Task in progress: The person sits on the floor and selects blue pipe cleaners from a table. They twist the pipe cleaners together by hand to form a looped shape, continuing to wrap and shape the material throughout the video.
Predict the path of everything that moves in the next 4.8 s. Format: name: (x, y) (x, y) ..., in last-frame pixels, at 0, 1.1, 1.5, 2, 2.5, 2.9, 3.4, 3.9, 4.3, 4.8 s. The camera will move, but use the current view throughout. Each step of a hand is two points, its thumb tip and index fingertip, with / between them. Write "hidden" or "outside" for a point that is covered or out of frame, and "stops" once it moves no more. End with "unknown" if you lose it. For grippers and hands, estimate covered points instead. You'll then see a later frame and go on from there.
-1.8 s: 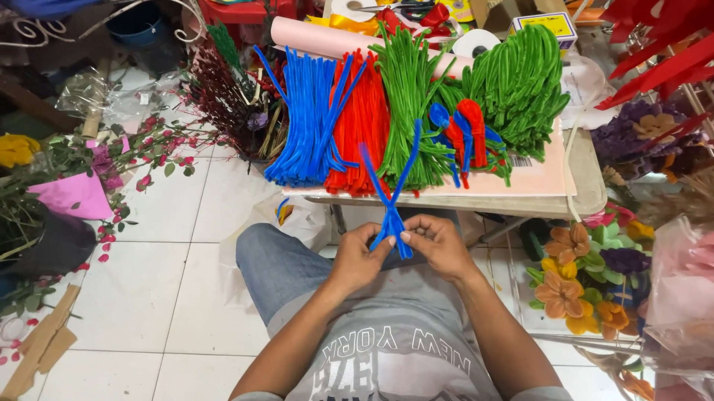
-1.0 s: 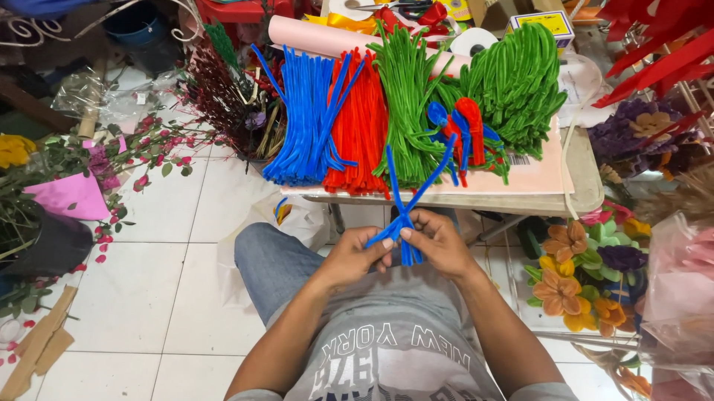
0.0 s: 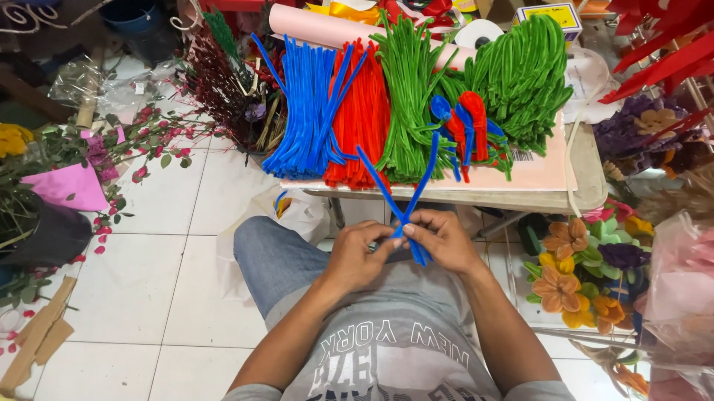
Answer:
twisted blue pipe cleaners: (404, 229) (389, 222) (393, 222) (397, 221) (389, 222) (391, 223) (384, 214) stops
left hand: (399, 243)/(398, 237) (391, 226)/(385, 214) (384, 231)/(388, 219) (388, 231)/(394, 222) (389, 220)/(389, 218) (389, 222)/(389, 220) (379, 212)/(379, 210) (385, 213)/(384, 211) (379, 214)/(377, 211) (384, 231)/(381, 230)
right hand: (403, 229)/(400, 231) (399, 239)/(404, 224) (411, 228)/(412, 225) (411, 218)/(405, 232) (398, 225)/(392, 239) (391, 242)/(393, 239) (389, 239)/(386, 238) (399, 225)/(392, 233) (395, 225)/(390, 234) (398, 226)/(395, 241)

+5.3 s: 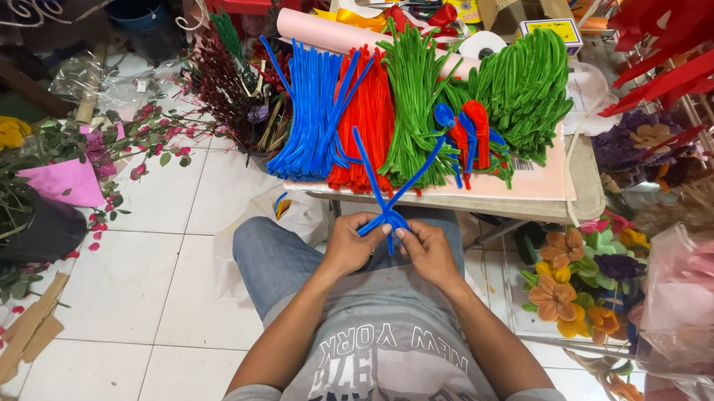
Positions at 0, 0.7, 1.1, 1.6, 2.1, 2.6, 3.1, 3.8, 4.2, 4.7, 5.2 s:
twisted blue pipe cleaners: (390, 219) (394, 221) (395, 221) (399, 216) (403, 230) (414, 223) (408, 228) (411, 228) (410, 226) (407, 229) (404, 229)
left hand: (388, 230)/(385, 226) (388, 223)/(385, 218) (394, 215)/(392, 219) (392, 206)/(394, 211) (400, 234)/(403, 227) (411, 229)/(418, 234) (393, 230)/(396, 229) (405, 237)/(406, 240) (402, 232)/(405, 238) (397, 235)/(400, 243) (404, 239)/(405, 244)
right hand: (399, 231)/(396, 245) (400, 233)/(396, 249) (400, 233)/(397, 250) (405, 227)/(394, 247) (402, 218)/(399, 222) (412, 208)/(409, 212) (408, 223)/(410, 225) (404, 219)/(407, 219) (406, 214)/(408, 218) (400, 224)/(405, 224) (398, 220)/(403, 217)

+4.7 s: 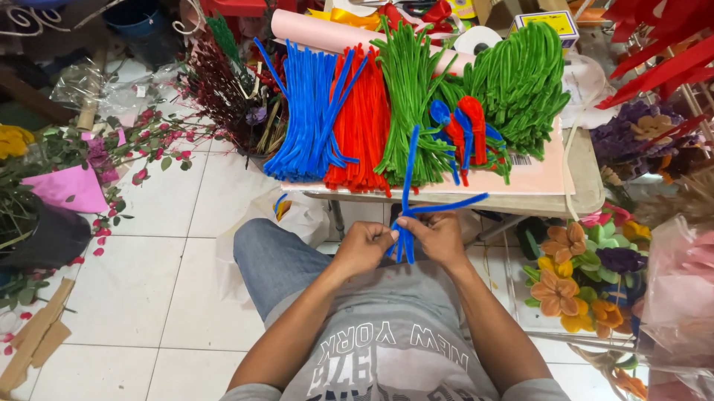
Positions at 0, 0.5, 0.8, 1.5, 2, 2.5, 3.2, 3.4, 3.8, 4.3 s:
twisted blue pipe cleaners: (404, 228) (401, 228) (401, 227) (413, 218) (403, 216) (393, 230) (386, 214) (385, 213) (392, 214) (400, 218)
left hand: (395, 234)/(398, 242) (401, 238)/(403, 243) (403, 241)/(404, 247) (409, 231)/(414, 247) (400, 234)/(405, 250) (394, 217)/(392, 220) (386, 199)/(386, 201) (384, 197)/(385, 199) (400, 212)/(397, 206) (404, 220)/(401, 216)
right hand: (397, 224)/(402, 223) (395, 219)/(400, 216) (396, 217)/(401, 215) (415, 196)/(416, 210) (408, 205)/(405, 209) (398, 224)/(398, 211) (399, 221)/(393, 219) (388, 224)/(380, 224) (396, 213)/(401, 198) (401, 208)/(400, 214)

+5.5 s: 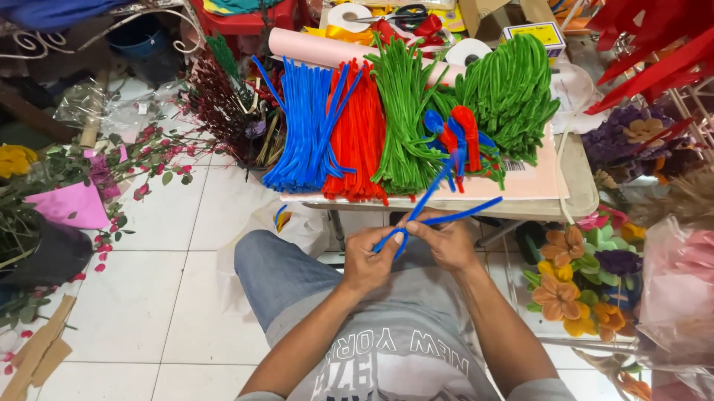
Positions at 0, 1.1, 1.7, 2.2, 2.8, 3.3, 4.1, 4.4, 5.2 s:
twisted blue pipe cleaners: (400, 233) (394, 218) (388, 215) (392, 226) (385, 215) (386, 215) (391, 215) (389, 211) (391, 206)
left hand: (400, 235)/(405, 236) (396, 222)/(400, 230) (387, 214)/(391, 216) (398, 222)/(396, 223) (389, 203)/(390, 215) (388, 199)/(393, 210) (392, 205)/(391, 228) (383, 202)/(392, 218) (391, 203)/(395, 229)
right hand: (401, 225)/(406, 231) (407, 221)/(391, 201) (399, 223)/(393, 220) (400, 230)/(398, 222) (390, 227)/(382, 230) (389, 229)/(382, 233) (391, 230)/(387, 234) (387, 229)/(383, 233) (390, 225)/(381, 237)

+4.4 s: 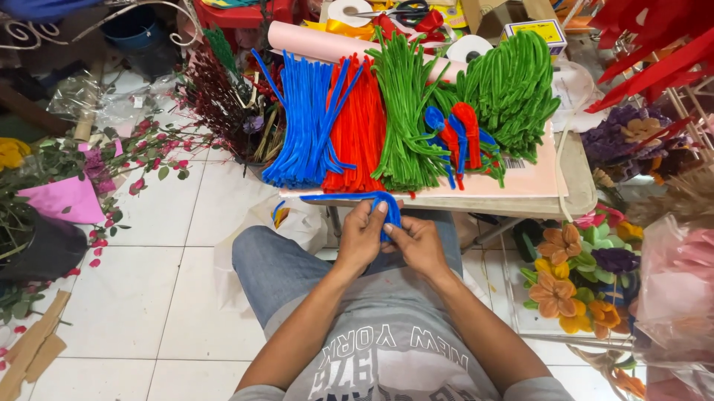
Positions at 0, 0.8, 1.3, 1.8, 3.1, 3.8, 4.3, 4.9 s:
twisted blue pipe cleaners: (389, 208) (392, 203) (391, 202) (393, 201) (385, 217) (405, 205) (403, 204) (398, 205)
left hand: (383, 199)/(392, 215) (391, 200)/(396, 226) (385, 210)/(383, 202) (392, 204)/(392, 202) (385, 189)/(386, 215) (393, 215)/(398, 205) (391, 217)/(393, 207) (390, 216)/(391, 212)
right hand: (387, 226)/(383, 230) (390, 222)/(381, 235) (396, 219)/(388, 231) (396, 215)/(391, 231) (388, 230)/(379, 247) (406, 218)/(393, 233) (405, 219)/(397, 237) (396, 220)/(387, 237)

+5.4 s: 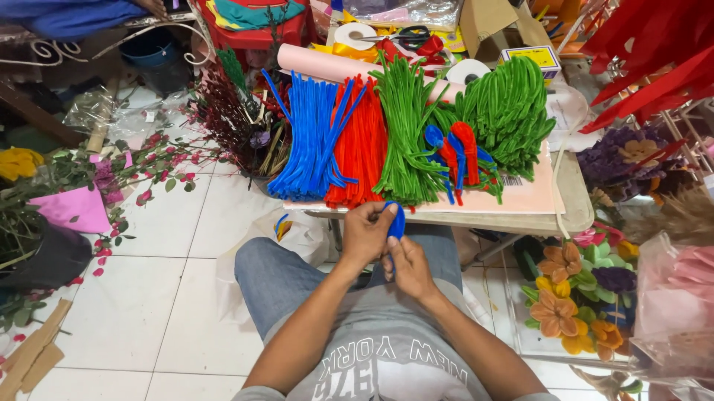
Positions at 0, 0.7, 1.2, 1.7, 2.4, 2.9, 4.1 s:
left hand: (393, 209)/(394, 209) (404, 238)/(403, 245) (405, 235)/(395, 218) (402, 225)/(405, 227) (398, 222)/(406, 224) stops
right hand: (394, 237)/(385, 255) (414, 225)/(409, 221) (416, 225)/(412, 219) (416, 224)/(410, 219) (408, 220)/(404, 224) (407, 228)/(406, 224) (409, 216)/(404, 221)

